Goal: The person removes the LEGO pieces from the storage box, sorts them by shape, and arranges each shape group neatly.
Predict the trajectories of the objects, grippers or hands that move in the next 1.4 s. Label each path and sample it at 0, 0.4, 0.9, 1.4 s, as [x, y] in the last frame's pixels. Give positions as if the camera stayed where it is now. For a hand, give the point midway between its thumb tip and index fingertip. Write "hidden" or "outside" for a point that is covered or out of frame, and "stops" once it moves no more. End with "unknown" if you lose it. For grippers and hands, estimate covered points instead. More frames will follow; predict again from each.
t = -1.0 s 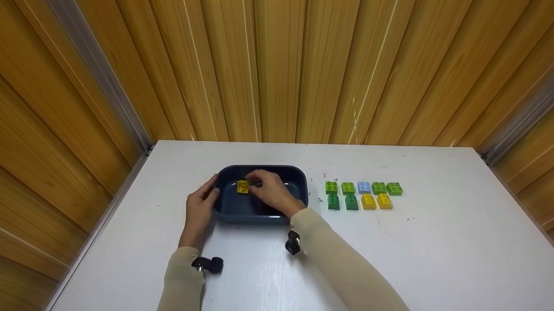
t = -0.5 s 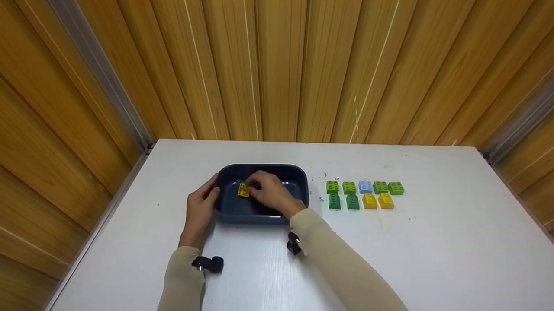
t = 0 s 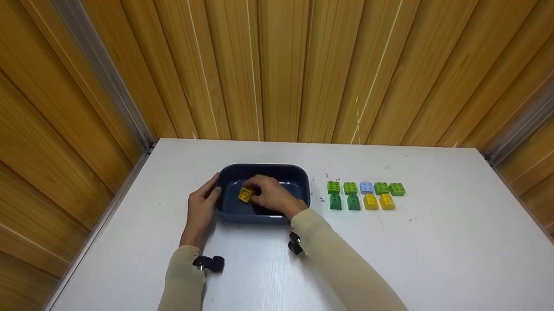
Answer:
yellow LEGO brick: [245, 195] [244, 195] [249, 181] [264, 181]
right hand: [251, 196] [253, 197] [255, 183] [270, 179]

